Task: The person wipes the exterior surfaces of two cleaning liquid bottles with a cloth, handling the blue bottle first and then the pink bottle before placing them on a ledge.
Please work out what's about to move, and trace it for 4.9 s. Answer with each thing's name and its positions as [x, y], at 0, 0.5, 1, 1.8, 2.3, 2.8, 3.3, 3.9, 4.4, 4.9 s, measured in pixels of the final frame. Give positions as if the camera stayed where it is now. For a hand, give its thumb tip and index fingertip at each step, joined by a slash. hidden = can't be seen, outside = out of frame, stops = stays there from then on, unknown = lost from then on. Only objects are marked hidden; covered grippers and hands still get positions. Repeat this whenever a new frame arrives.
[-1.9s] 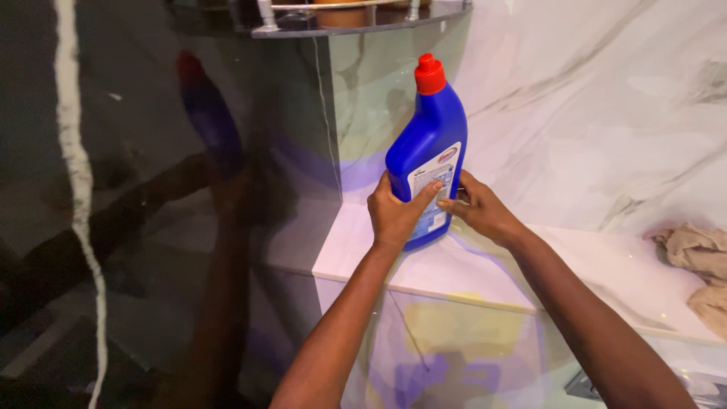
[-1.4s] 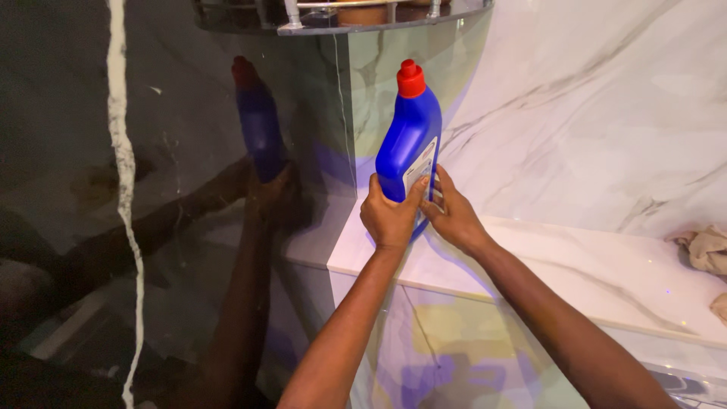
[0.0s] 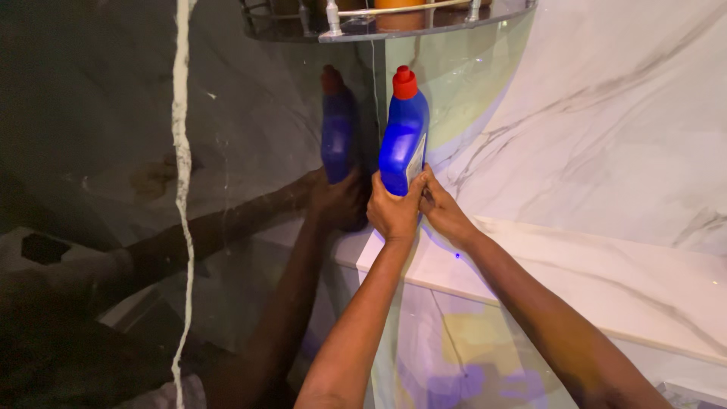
left hand: [426, 174]/[389, 170] [424, 173]/[386, 170] [426, 175]/[385, 171] [414, 212]/[382, 191] [408, 212]/[380, 190] [410, 213]/[381, 192] [409, 213]/[381, 192] [408, 218]/[402, 188] [403, 222]/[398, 186] [404, 226]/[398, 187]
right hand: [414, 199]/[425, 165] [416, 199]/[421, 161] [416, 202]/[415, 170] [415, 208]/[417, 178] [413, 209]/[418, 179] [413, 213]/[419, 180] [411, 216]/[415, 183] [408, 214]/[414, 185] stops

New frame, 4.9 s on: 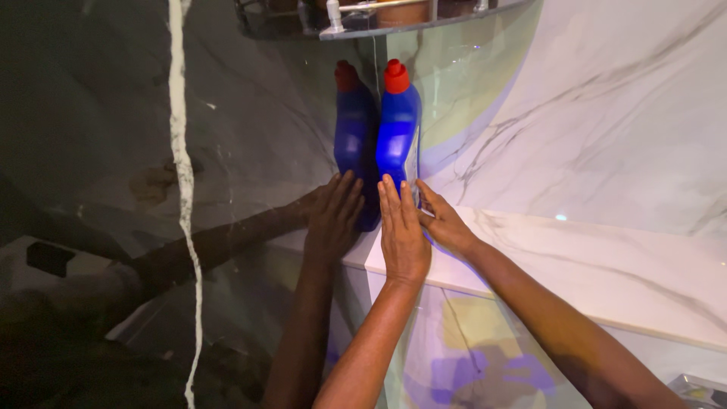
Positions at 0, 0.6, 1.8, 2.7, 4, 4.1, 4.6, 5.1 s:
blue cleaner bottle with red cap: [398, 147] [398, 147] [388, 161] stops
left hand: [408, 221]/[401, 181] [412, 219]/[404, 179] [446, 223]/[461, 182] [558, 262]/[589, 211] [572, 274]/[579, 216] [570, 274]/[578, 217] [573, 276]/[589, 224] [616, 318]/[622, 258]
right hand: [413, 212]/[420, 181] [414, 211]/[420, 182] [493, 199]/[498, 174] [583, 245]/[596, 217] [588, 240]/[602, 221] [595, 240]/[608, 223] [632, 251]/[651, 237] [636, 312]/[668, 282]

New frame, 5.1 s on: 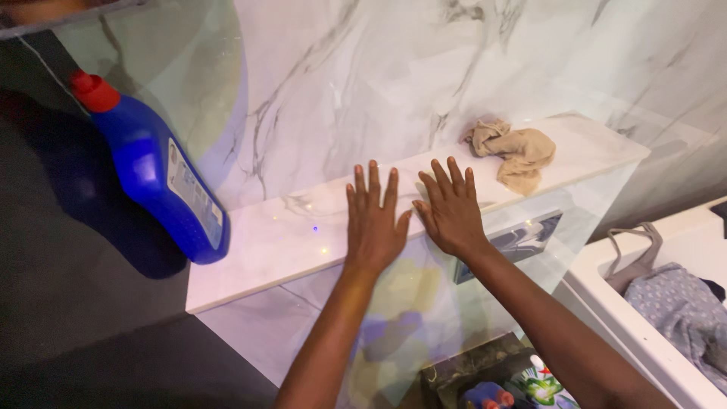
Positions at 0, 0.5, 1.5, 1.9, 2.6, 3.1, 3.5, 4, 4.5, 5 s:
left hand: [409, 214]/[393, 169] [479, 268]/[473, 227] [555, 355]/[545, 316] [553, 376]/[540, 340] outside/[532, 384] outside/[529, 401] outside/[529, 405] outside outside outside
right hand: [417, 202]/[424, 172] [481, 258]/[475, 226] [557, 352]/[549, 317] [551, 371]/[546, 341] outside/[582, 383] outside outside outside outside outside

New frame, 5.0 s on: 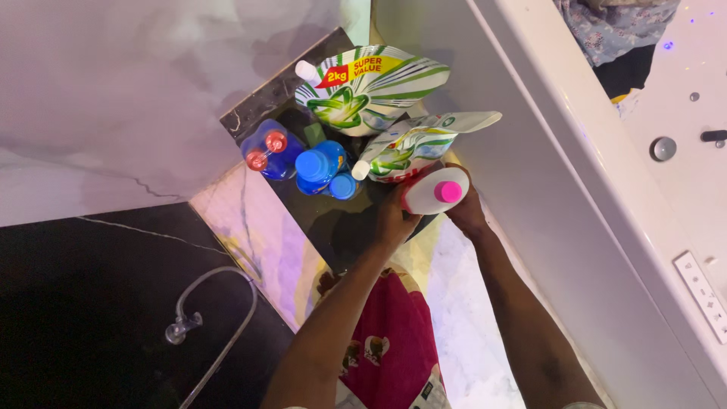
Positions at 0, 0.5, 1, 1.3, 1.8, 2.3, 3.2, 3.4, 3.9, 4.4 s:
pink cleaner bottle with magenta cap: [433, 191] [433, 194] [427, 201] [423, 214] [426, 313] outside hidden hidden hidden hidden
left hand: [424, 211]/[409, 181] [418, 209]/[410, 185] [413, 211]/[411, 192] [410, 214]/[408, 191] [404, 226]/[405, 190] [397, 237]/[386, 206] [236, 328]/[235, 266] [54, 355]/[43, 247] unknown
right hand: [431, 202]/[446, 168] [430, 208]/[443, 172] [427, 213]/[444, 174] [424, 215]/[445, 173] [424, 226]/[444, 185] [420, 227]/[436, 183] [331, 292]/[347, 114] [223, 301]/[192, 50] unknown

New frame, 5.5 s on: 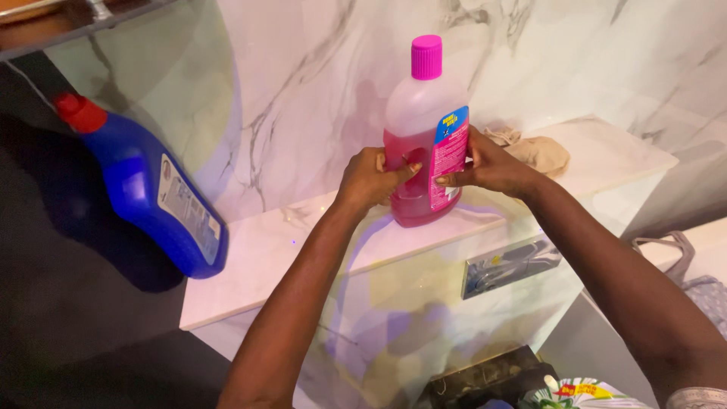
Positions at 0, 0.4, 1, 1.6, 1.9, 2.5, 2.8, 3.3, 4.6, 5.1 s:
pink cleaner bottle with magenta cap: [426, 140] [423, 128] [422, 120] [451, 115] [466, 108] [472, 103] [474, 102] [470, 107] [470, 107] [477, 114]
beige cloth: [534, 153] [534, 153] [516, 167] [532, 155] [514, 151] [470, 174] [459, 188] [465, 182] [407, 193] [434, 190]
left hand: [418, 169]/[406, 175] [414, 159]/[406, 165] [408, 163]/[407, 160] [447, 160]/[443, 156] [462, 148]/[456, 143] [453, 153]/[455, 154] [450, 158]/[456, 148] [451, 163]/[458, 152] [416, 147]/[418, 136] [444, 159]/[454, 136]
right hand: [439, 183]/[439, 129] [435, 171]/[433, 125] [475, 147]/[470, 112] [536, 125]/[543, 114] [517, 118]/[539, 104] [480, 151]/[494, 124] [464, 169]/[484, 139] [481, 155]/[494, 126] [529, 113]/[530, 104] [521, 48]/[485, 62]

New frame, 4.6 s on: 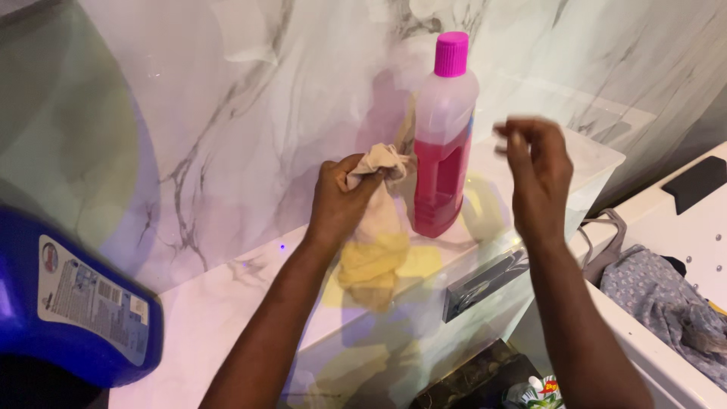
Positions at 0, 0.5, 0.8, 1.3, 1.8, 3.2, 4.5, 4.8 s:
pink cleaner bottle with magenta cap: [443, 142] [451, 139] [451, 138] [453, 135] [455, 140] [455, 142] [459, 130] [454, 138]
beige cloth: [376, 231] [407, 223] [406, 232] [415, 224] [418, 223] [416, 233] [438, 145] [436, 183]
left hand: [380, 176]/[382, 160] [415, 187]/[423, 159] [420, 197]/[431, 172] [417, 175]/[413, 163] [422, 175]/[424, 161] [413, 185]/[414, 178] [472, 182]/[434, 129] [445, 216]/[434, 171]
right hand: [514, 138]/[512, 124] [496, 57]/[452, 73] [493, 59]/[451, 78] [497, 59]/[455, 73] stops

